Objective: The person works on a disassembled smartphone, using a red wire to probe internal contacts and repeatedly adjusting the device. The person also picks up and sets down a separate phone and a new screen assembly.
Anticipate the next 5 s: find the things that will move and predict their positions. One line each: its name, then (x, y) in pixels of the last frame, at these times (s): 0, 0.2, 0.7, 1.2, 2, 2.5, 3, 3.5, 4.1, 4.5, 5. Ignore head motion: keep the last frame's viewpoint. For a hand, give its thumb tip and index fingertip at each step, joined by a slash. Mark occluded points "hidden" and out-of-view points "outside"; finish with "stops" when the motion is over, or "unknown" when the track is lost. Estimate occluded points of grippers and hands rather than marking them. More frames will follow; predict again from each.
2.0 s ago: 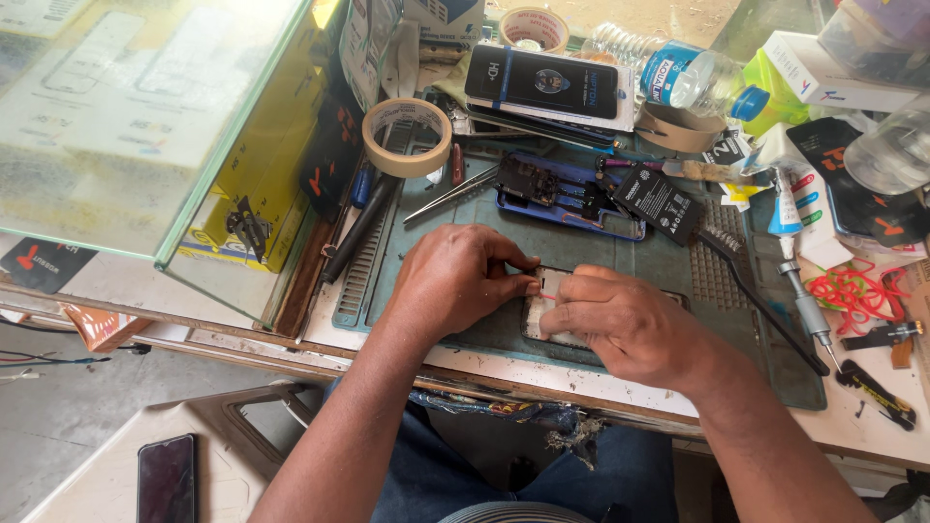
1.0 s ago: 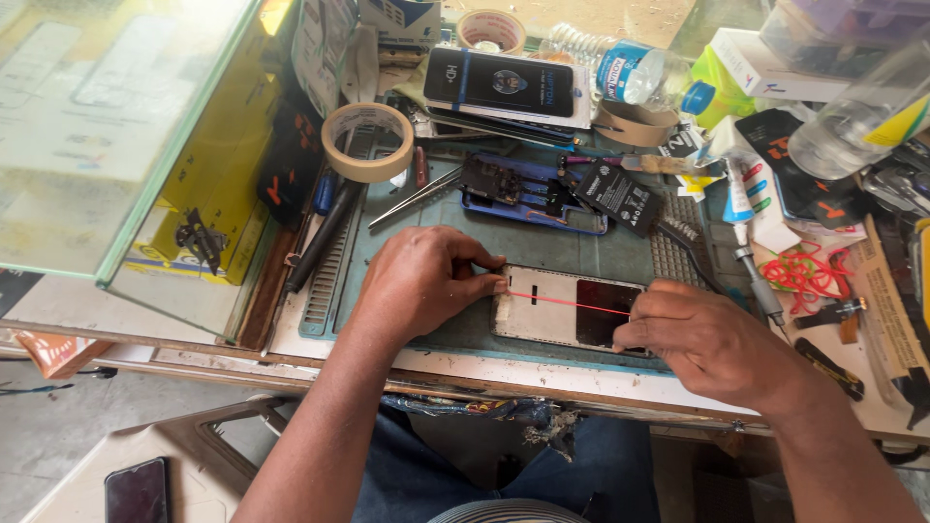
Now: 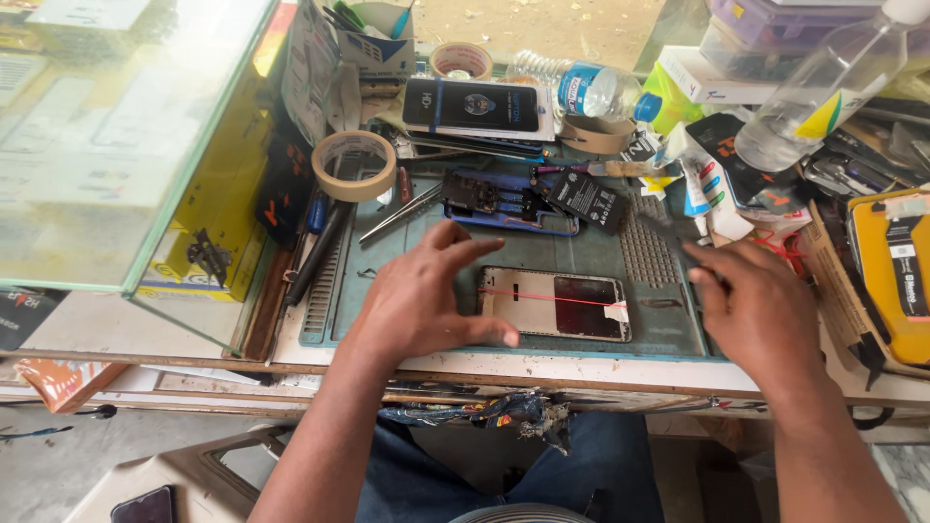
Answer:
phone frame with red band: (554, 305) (551, 307) (567, 318) (637, 450) (507, 398) (512, 370) (495, 349) (490, 330) (506, 328) (475, 344) (480, 344)
black cleaning brush: (676, 244) (704, 247) (711, 341) outside (674, 398) (558, 503) (565, 500) (552, 413) (637, 411) (581, 433) (528, 469)
left hand: (516, 345)/(497, 239) (502, 351)/(494, 265) (495, 366)/(500, 271) (521, 484)/(471, 475) (497, 405)/(509, 378) (500, 367)/(501, 387) (483, 347)/(500, 338) (476, 324)/(496, 313) (486, 334)/(510, 324) (399, 322)/(520, 307) (416, 328)/(524, 318)
right hand: (694, 272)/(691, 245) (718, 278)/(726, 260) (646, 324)/(650, 333) (713, 448)/(700, 404) (641, 375)/(629, 324) (581, 499)/(558, 465) (592, 467)/(573, 446) (587, 400)/(581, 371) (567, 394)/(563, 370) (582, 413)/(585, 381) (545, 448)/(578, 441)

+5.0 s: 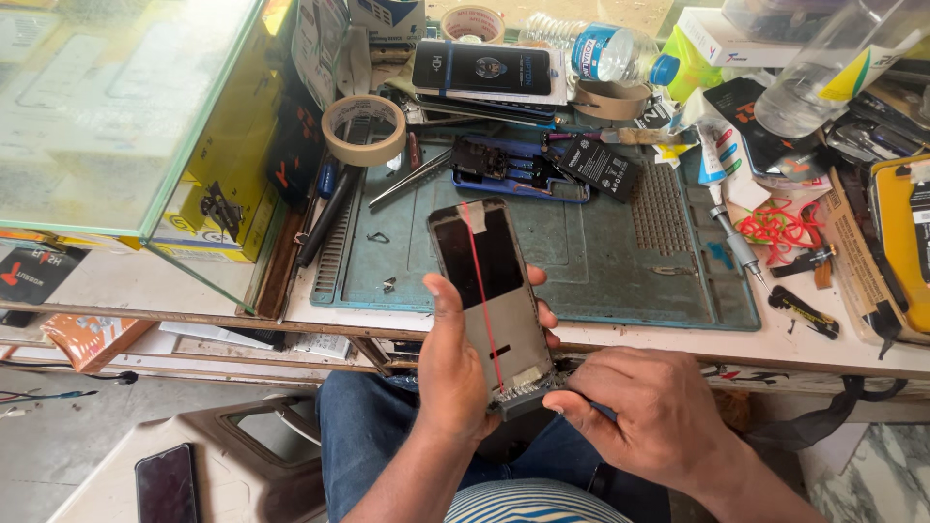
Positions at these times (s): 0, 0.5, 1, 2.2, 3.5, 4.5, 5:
phone frame with red band: (490, 302) (496, 300) (502, 294) (502, 288) (512, 288) (569, 418) (561, 422)
black cleaning brush: (541, 400) (539, 395) (553, 379) (563, 384) (539, 393) (560, 398) (545, 413)
left hand: (426, 284)/(533, 279) (431, 275)/(536, 269) (437, 266)/(539, 263) (430, 265)/(540, 258) (449, 258)/(551, 259) (478, 329)/(624, 400) (475, 333)/(615, 374)
right hand: (554, 405)/(587, 400) (558, 400)/(591, 405) (568, 380)/(603, 384) (591, 386)/(615, 383) (559, 392)/(601, 394) (591, 396)/(601, 383) (586, 422)/(593, 419)

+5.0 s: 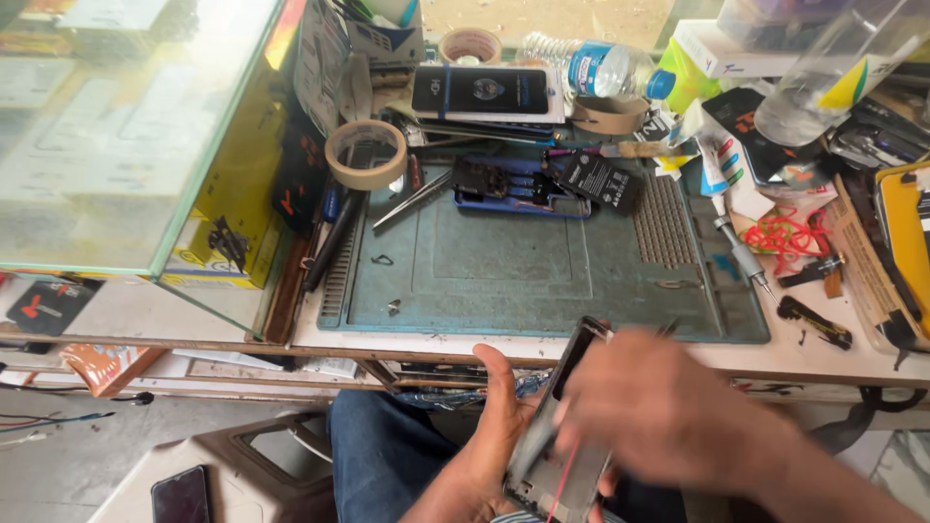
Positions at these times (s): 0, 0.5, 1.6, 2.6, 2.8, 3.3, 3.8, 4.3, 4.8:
phone frame with red band: (564, 436) (575, 425) (561, 427) (545, 426) (555, 423) (567, 422) (554, 404) (543, 453) (500, 453)
black cleaning brush: (545, 429) (572, 368) (584, 312) (652, 301) (626, 337) (647, 348) (669, 253) (686, 223) (688, 230)
left hand: (475, 349)/(618, 387) (479, 353)/(608, 373) (511, 376)/(593, 385) (495, 377)/(557, 349) (510, 375)/(601, 419) (522, 372)/(613, 410) (482, 362)/(589, 349) (471, 426)/(517, 356) (434, 436)/(504, 382)
right hand: (586, 436)/(593, 434) (601, 363)/(598, 359) (610, 310)/(615, 304) (657, 306)/(669, 298) (646, 335)/(649, 329) (650, 341)/(659, 331) (690, 263)/(682, 241) (718, 244)/(705, 229) (715, 255)/(708, 240)

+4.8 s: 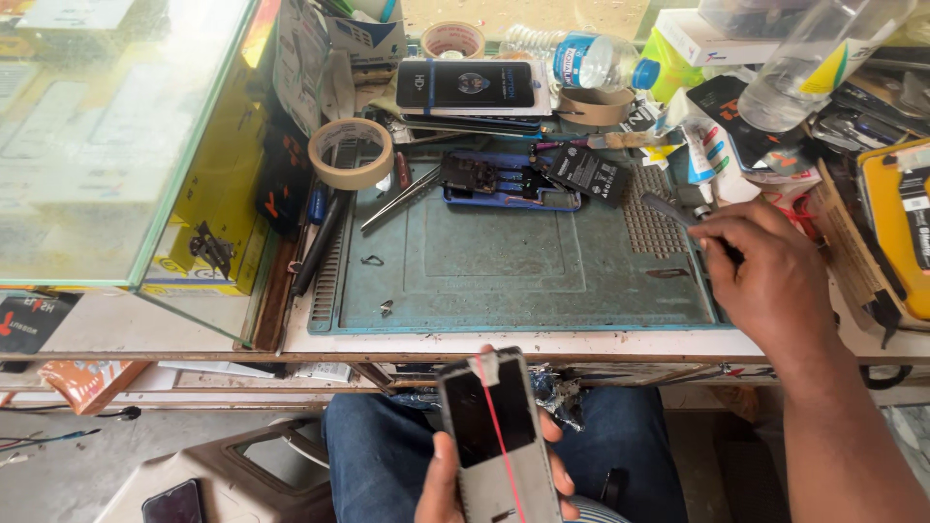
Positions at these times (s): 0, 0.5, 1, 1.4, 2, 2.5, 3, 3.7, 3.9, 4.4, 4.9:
phone frame with red band: (500, 447) (529, 456) (529, 447) (523, 441) (519, 368) (567, 391) (562, 392) (663, 322) (650, 319) (704, 296) (697, 346)
black cleaning brush: (683, 218) (707, 208) (686, 236) stops
left hand: (433, 433)/(501, 377) (468, 437)/(546, 404) (471, 428)/(534, 388) (466, 423)/(546, 393) (455, 344)/(547, 317) (453, 398)/(548, 296) (490, 373)/(512, 283) outside outside (45, 399)/(16, 402) outside
right hand: (706, 243)/(700, 228) (698, 224)/(694, 206) (796, 199)/(794, 181) (663, 305)/(661, 278) (593, 426)/(581, 357) (662, 458)/(658, 385) (627, 444)/(612, 380) (707, 400)/(701, 346) (698, 393)/(694, 345) (706, 385)/(693, 343) (705, 378)/(695, 331)

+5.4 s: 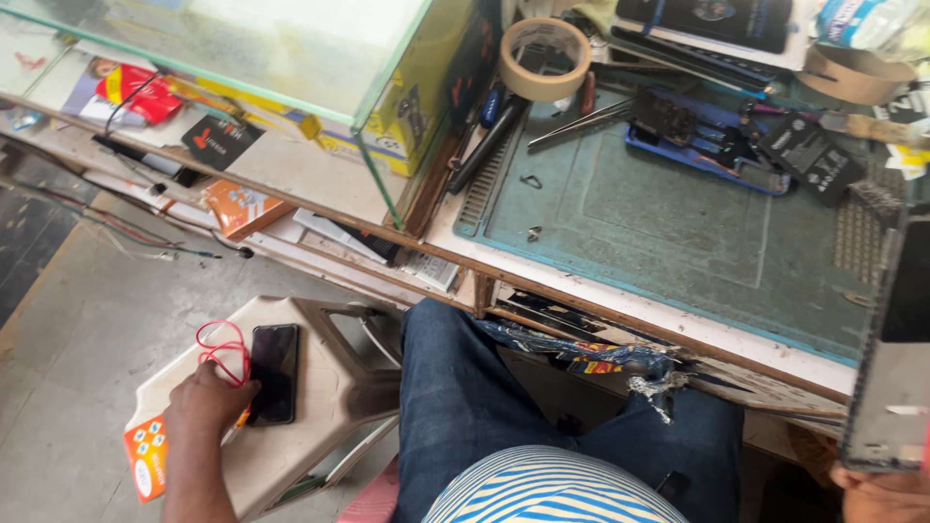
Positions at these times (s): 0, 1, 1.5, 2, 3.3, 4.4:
phone frame with red band: (894, 349) (891, 350) (903, 328) (911, 324) (862, 330) (675, 396)
red cable with white charger: (222, 356) (268, 366) stops
left hand: (259, 386)/(212, 367) (532, 422)/(530, 408) (300, 363)/(237, 348) (298, 364)/(244, 342) (416, 373)/(423, 342) (629, 446)/(639, 310)
right hand: (891, 427)/(900, 363) outside outside/(897, 442) outside/(895, 448) (913, 429)/(909, 366) (725, 512)/(760, 369)

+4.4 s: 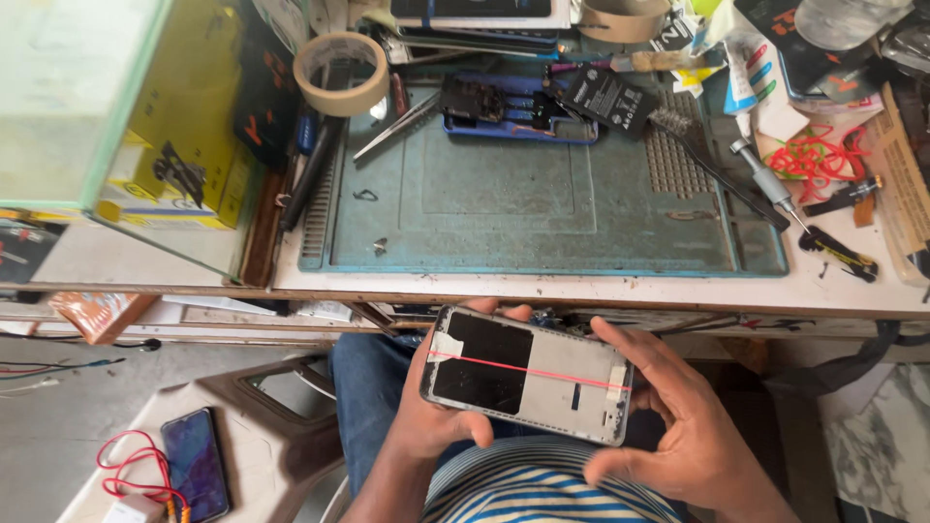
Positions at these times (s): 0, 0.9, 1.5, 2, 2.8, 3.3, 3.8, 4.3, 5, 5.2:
phone frame with red band: (527, 375) (574, 381) (572, 379) (572, 388) (575, 389) (582, 394) (545, 409) (553, 423) (555, 441) (550, 447)
left hand: (479, 442)/(488, 301) (465, 366)/(489, 308) (509, 440)/(491, 302) (518, 433)/(497, 311) (518, 428)/(497, 312) (526, 443)/(499, 322) (500, 458)/(491, 346) (507, 462)/(504, 353) (502, 482)/(521, 368) (497, 481)/(521, 368)
right hand: (593, 470)/(598, 324) (630, 461)/(663, 324) (631, 454)/(652, 327) (632, 466)/(652, 336) (637, 475)/(659, 340) (645, 472)/(663, 336) (700, 417)/(679, 300) (703, 220)/(709, 207) (697, 225)/(709, 216) (694, 236)/(714, 226)

